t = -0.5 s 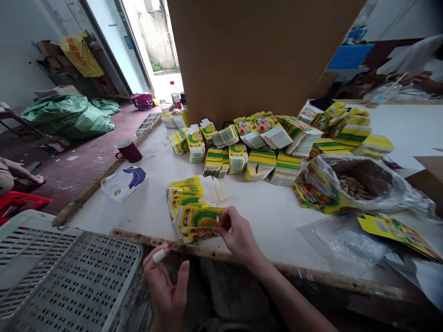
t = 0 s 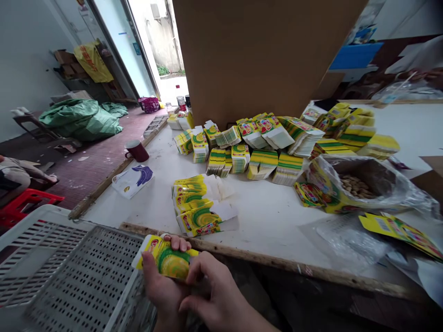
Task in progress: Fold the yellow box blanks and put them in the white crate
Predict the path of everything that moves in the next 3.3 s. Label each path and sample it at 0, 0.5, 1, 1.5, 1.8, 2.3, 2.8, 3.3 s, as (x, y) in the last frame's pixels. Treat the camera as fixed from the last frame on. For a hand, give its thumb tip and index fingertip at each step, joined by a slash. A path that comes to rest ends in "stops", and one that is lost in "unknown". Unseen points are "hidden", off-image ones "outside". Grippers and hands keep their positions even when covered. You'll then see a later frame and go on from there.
yellow crayon box: (168, 259) (190, 251) (192, 243) (195, 252) (203, 260) (209, 260) (217, 261) (198, 275)
left hand: (147, 252)/(169, 242) (179, 252)/(181, 237) (180, 249)/(181, 240) (183, 251)/(180, 237) (202, 296)/(188, 231) (212, 279)/(197, 244) (218, 298)/(205, 248) (198, 292)/(188, 258)
right hand: (184, 299)/(194, 279) (202, 264)/(198, 247) (201, 256)/(197, 251) (215, 252)/(205, 249) (219, 264)/(206, 260) (210, 252)/(201, 252) unknown

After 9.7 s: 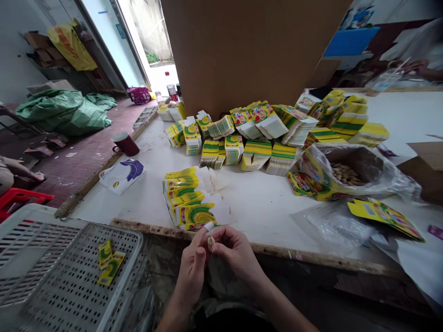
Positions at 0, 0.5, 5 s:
right hand: (208, 246)/(212, 244) (212, 237)/(213, 242) unknown

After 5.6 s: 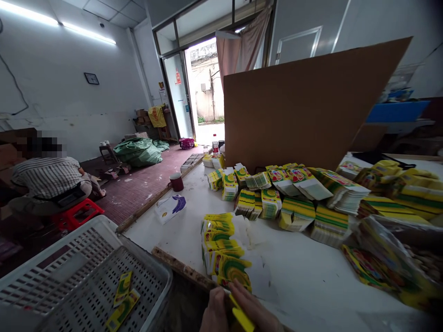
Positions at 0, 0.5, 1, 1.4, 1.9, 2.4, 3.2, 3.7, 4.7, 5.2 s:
yellow crayon box: hidden (236, 316) (133, 284) (144, 302) stops
yellow crayon box: hidden hidden (235, 271) (232, 269) (209, 300) (231, 286) (251, 325) (238, 308) (133, 293) (133, 293)
yellow crayon box: hidden hidden hidden hidden hidden hidden hidden hidden (232, 270) (208, 300)

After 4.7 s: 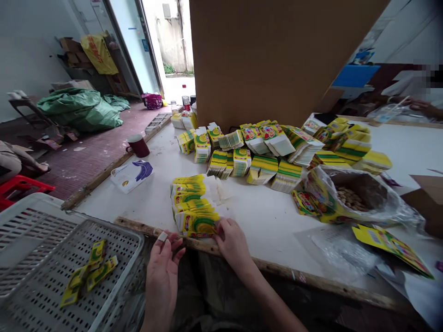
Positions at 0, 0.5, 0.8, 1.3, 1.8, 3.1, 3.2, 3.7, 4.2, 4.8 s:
yellow crayon box: (201, 225) (171, 259) (194, 243) (200, 241) (215, 262) (121, 237) (111, 235) (121, 264) stops
yellow crayon box: hidden hidden hidden hidden hidden (204, 227) (203, 225) (188, 250) (186, 253) (204, 255)
left hand: (169, 239)/(168, 233) (167, 254)/(184, 247) (186, 249)/(189, 236) (176, 264)/(164, 227) (214, 275)/(205, 245) unknown
right hand: (219, 234)/(218, 233) (197, 290)/(206, 278) (202, 269)/(205, 251) (221, 248)/(210, 245) (220, 252)/(209, 232) (218, 236)/(219, 233) (217, 234)/(218, 231) (210, 255)/(216, 249) (204, 267)/(206, 262) (221, 259)/(235, 222)

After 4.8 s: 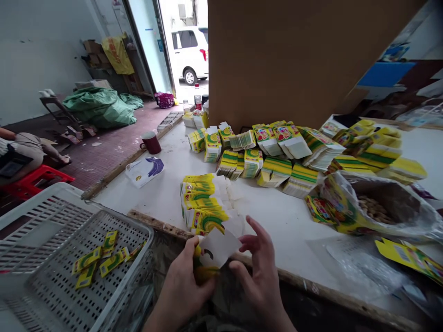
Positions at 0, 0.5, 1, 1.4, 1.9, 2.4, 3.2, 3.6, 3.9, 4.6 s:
yellow crayon box: (213, 254) (210, 272) (216, 259) (64, 234) (113, 235) stops
yellow crayon box: hidden hidden hidden (214, 228) (214, 226) (189, 255) (219, 258) (213, 265) (214, 259) (214, 257)
left hand: (215, 271)/(205, 239) (213, 269)/(207, 240) (213, 270)/(214, 248) (76, 263)/(122, 232) (181, 240)/(181, 235) (179, 270)/(197, 243) (220, 272)/(207, 235) (220, 281)/(211, 242) (214, 268)/(208, 243) (214, 266)/(208, 242)
right hand: (231, 260)/(246, 224) (214, 275)/(205, 246) (221, 277)/(212, 267) (236, 240)/(235, 241) (233, 234)/(232, 237) (203, 287)/(215, 270) (233, 257)/(227, 225) (221, 269)/(211, 241) (232, 264)/(219, 243) (228, 267)/(217, 254)

